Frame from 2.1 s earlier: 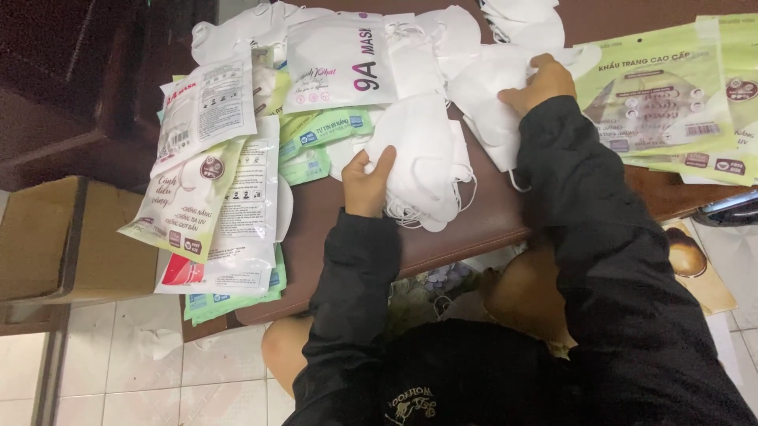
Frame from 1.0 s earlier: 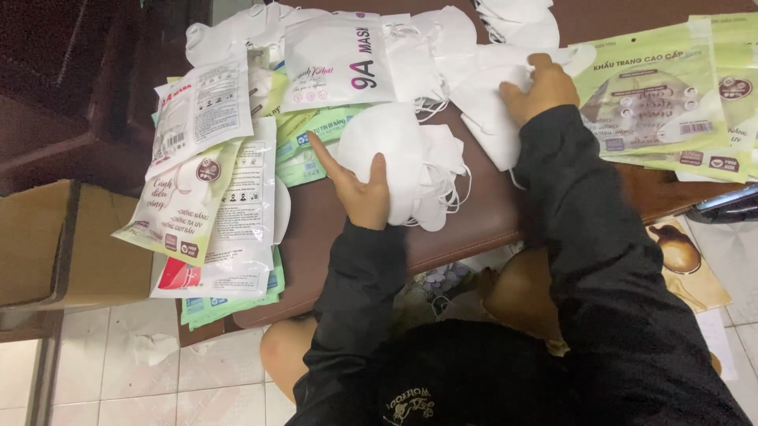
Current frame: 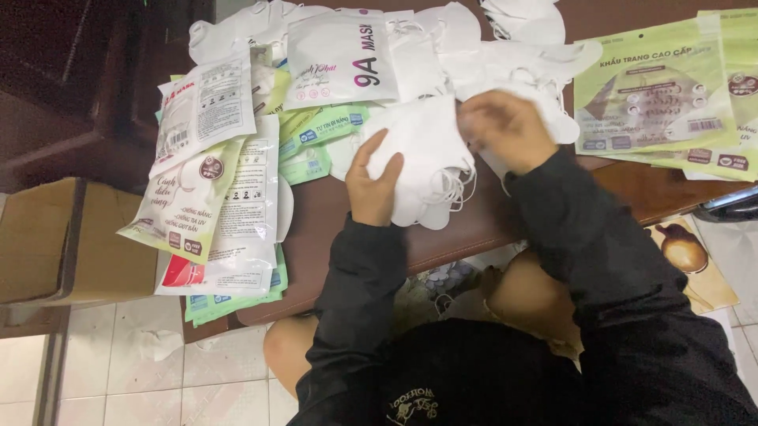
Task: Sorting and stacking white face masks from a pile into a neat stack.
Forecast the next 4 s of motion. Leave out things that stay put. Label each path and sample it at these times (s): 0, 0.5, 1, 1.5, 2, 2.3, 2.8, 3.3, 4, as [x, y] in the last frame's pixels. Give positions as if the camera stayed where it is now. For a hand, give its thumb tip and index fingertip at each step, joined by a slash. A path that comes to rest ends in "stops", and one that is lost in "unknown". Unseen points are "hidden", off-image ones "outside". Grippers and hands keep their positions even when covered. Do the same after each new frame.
stack of white face masks: [415, 166] [405, 166] [416, 166] [386, 167] [397, 170] [407, 166] [396, 174] [370, 171] [368, 172]
white face mask: [420, 142] [388, 148] hidden hidden hidden hidden hidden hidden hidden
white face mask: hidden [509, 125] [422, 142] [368, 158] [381, 162] [402, 156] hidden hidden hidden
white face mask: hidden hidden [525, 109] [525, 109] [515, 93] [473, 128] [389, 144] [350, 157] [351, 158]
bunch of white face masks: hidden hidden hidden hidden hidden hidden [439, 179] [438, 162] [436, 163]
left hand: [397, 154]/[379, 132] [376, 160]/[385, 148] [412, 156]/[399, 138] [351, 160]/[315, 136] [367, 163]/[366, 145] [401, 160]/[386, 138] [373, 165]/[359, 150] [355, 173]/[332, 162] [362, 173]/[297, 149]
right hand: [465, 120]/[469, 107] [520, 124]/[521, 116] [454, 142]/[453, 133] [478, 158]/[481, 130] [525, 111]/[526, 97] [482, 112]/[476, 98] [464, 112]/[458, 94] [450, 150]/[460, 116] [446, 136]/[451, 124]

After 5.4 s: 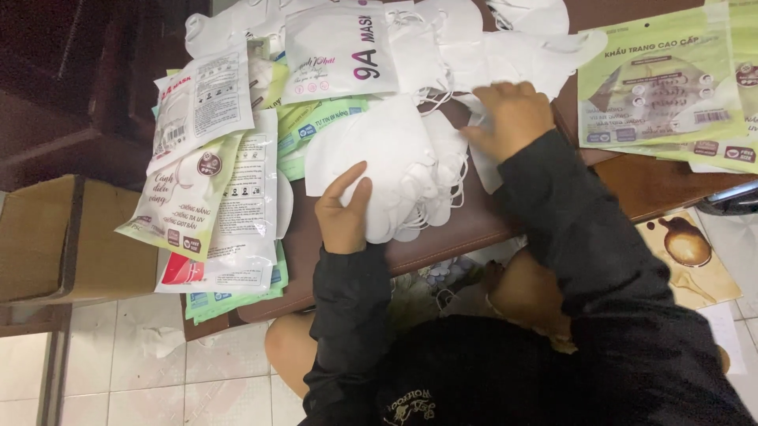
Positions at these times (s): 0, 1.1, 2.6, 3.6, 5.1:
stack of white face masks: [373, 166] [382, 166] [385, 163] [324, 177] [404, 161]
white face mask: [483, 148] [480, 160] [380, 175] [309, 161] hidden
bunch of white face masks: [444, 166] [444, 166] [444, 166] [418, 159] [494, 97]
left hand: [364, 179]/[359, 164] [371, 176]/[344, 154] [351, 154]/[370, 151] [312, 195]/[303, 181] [376, 162]/[373, 162]
right hand: [472, 123]/[477, 91] [467, 141]/[471, 109] [381, 183]/[385, 136] [414, 158]/[437, 103] [453, 129]/[443, 123]

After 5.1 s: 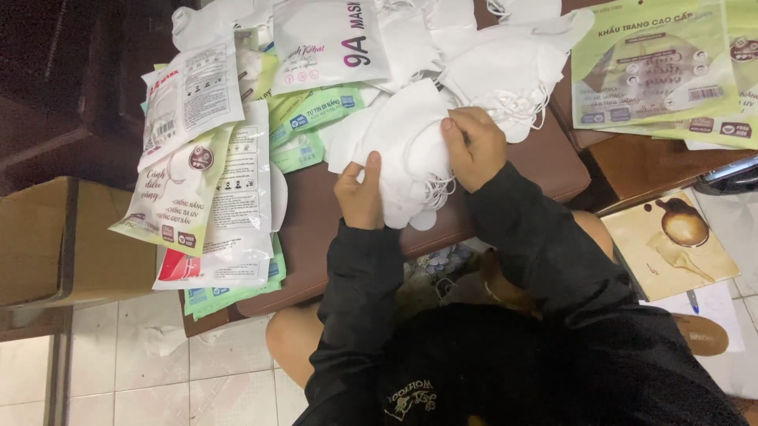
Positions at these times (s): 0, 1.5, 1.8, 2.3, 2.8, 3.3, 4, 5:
stack of white face masks: [400, 154] [404, 165] [406, 167] [396, 166] [407, 172] [404, 166] [410, 175] [406, 172]
white face mask: hidden [487, 75] [486, 75] [484, 73] [403, 148] [399, 157] hidden hidden
white face mask: hidden hidden hidden hidden [497, 69] [489, 71] [427, 137] [401, 160]
white face mask: hidden hidden hidden hidden hidden hidden [502, 66] [458, 89]
left hand: [372, 156]/[370, 155] [382, 163]/[380, 157] [387, 164]/[380, 161] [365, 169]/[357, 155] [371, 156]/[370, 143] [377, 167]/[378, 152] [388, 155]/[378, 141] [373, 156]/[377, 148]
right hand: [449, 120]/[439, 113] [512, 71]/[526, 52] [523, 68]/[534, 51] [523, 72]/[527, 53] [437, 142]/[438, 117] [526, 73]/[540, 46] [467, 118]/[469, 107] [497, 83]/[505, 77]

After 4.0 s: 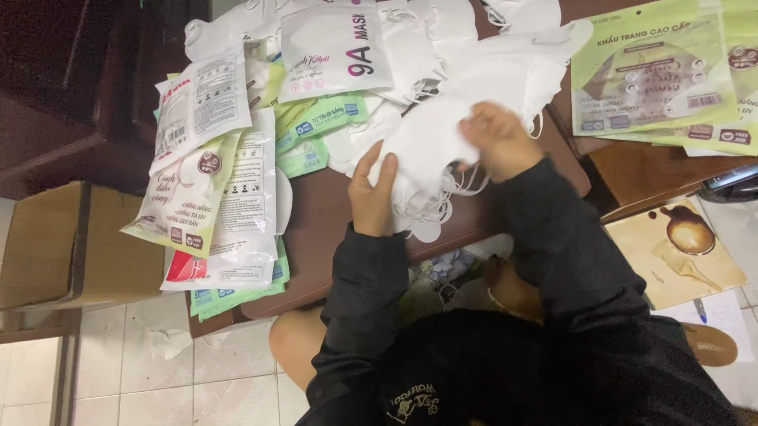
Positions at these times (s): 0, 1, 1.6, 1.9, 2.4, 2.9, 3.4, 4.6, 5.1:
white face mask: [429, 142] [403, 164] hidden hidden hidden hidden hidden hidden hidden
white face mask: [503, 73] [460, 95] [403, 160] [404, 161] hidden hidden hidden hidden hidden
white face mask: hidden hidden [487, 77] [491, 70] [425, 144] [403, 160] hidden hidden hidden
white face mask: hidden hidden hidden hidden [505, 72] [480, 92] [407, 158] hidden hidden
white face mask: hidden hidden hidden hidden hidden hidden hidden [495, 79] [505, 53]
left hand: [390, 160]/[381, 146] [376, 161]/[380, 153] [380, 170]/[380, 158] [376, 171]/[377, 158] [383, 155]/[385, 152] [378, 156]/[351, 136] [372, 166]/[370, 157] stops
right hand: [468, 123]/[471, 113] [498, 89]/[506, 83] [511, 87]/[530, 60] [530, 66]/[538, 44] [459, 128]/[465, 123] [505, 88]/[510, 89] [510, 88]/[513, 77] [514, 78]/[528, 56] [532, 57]/[543, 42]

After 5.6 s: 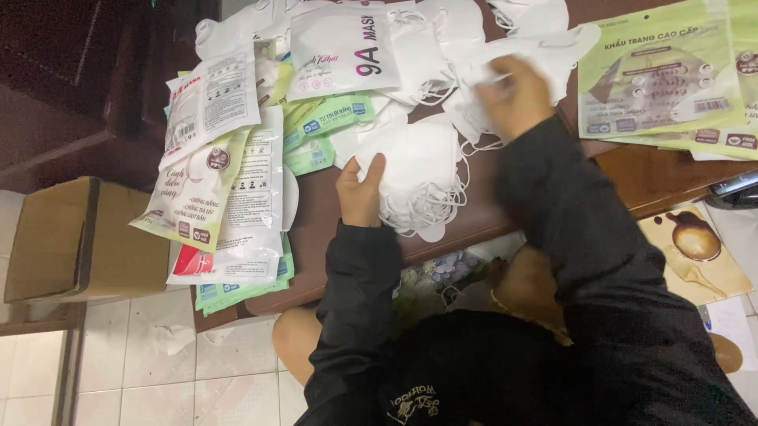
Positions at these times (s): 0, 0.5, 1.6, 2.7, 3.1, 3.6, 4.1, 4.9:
white face mask: hidden [499, 87] [404, 167] [410, 170] [410, 170] hidden hidden hidden
white face mask: hidden hidden [505, 78] [496, 80] [494, 90] [469, 93] [399, 163] hidden
white face mask: hidden hidden hidden hidden hidden hidden [496, 85] [410, 159]
left hand: [379, 163]/[376, 154] [379, 162]/[376, 154] [381, 161]/[347, 135] [382, 169]/[388, 155] [379, 169]/[385, 155] [381, 156]/[381, 147] [373, 170]/[352, 139] [380, 161]/[375, 156]
right hand: [478, 99]/[488, 75] [516, 97]/[555, 66] [441, 122]/[443, 117] [526, 64]/[535, 60] [512, 67]/[520, 44] [493, 95]/[493, 74] [530, 92]/[554, 65] [445, 129]/[447, 117]

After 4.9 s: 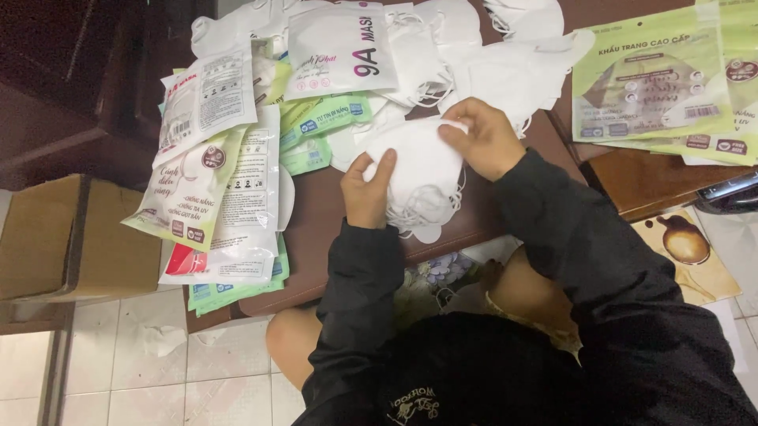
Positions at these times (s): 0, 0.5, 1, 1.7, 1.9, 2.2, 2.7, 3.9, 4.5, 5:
white face mask: [503, 77] [500, 82] [417, 141] [407, 161] [407, 162] hidden hidden hidden hidden hidden
white face mask: hidden hidden [500, 75] [490, 82] [494, 66] [411, 161] [412, 166] hidden hidden hidden
white face mask: hidden hidden hidden hidden hidden [497, 78] [486, 90] [410, 163] [412, 159] hidden
white face mask: hidden hidden hidden hidden hidden hidden hidden [482, 109] [488, 74] [406, 158]
left hand: [384, 157]/[379, 152] [374, 168]/[367, 146] [378, 155]/[379, 147] [374, 168]/[375, 152] [371, 161]/[371, 151] [372, 153]/[366, 150] [374, 169]/[365, 147] [378, 163]/[375, 149] [378, 160]/[375, 150] [363, 164]/[359, 159]
right hand: [451, 127]/[453, 115] [532, 90]/[546, 78] [443, 137]/[444, 116] [528, 65]/[533, 51] [529, 44]/[537, 33] [442, 121]/[443, 108] [518, 85]/[529, 65] [516, 93]/[515, 92] [508, 65]/[517, 56] [457, 117]/[475, 88]

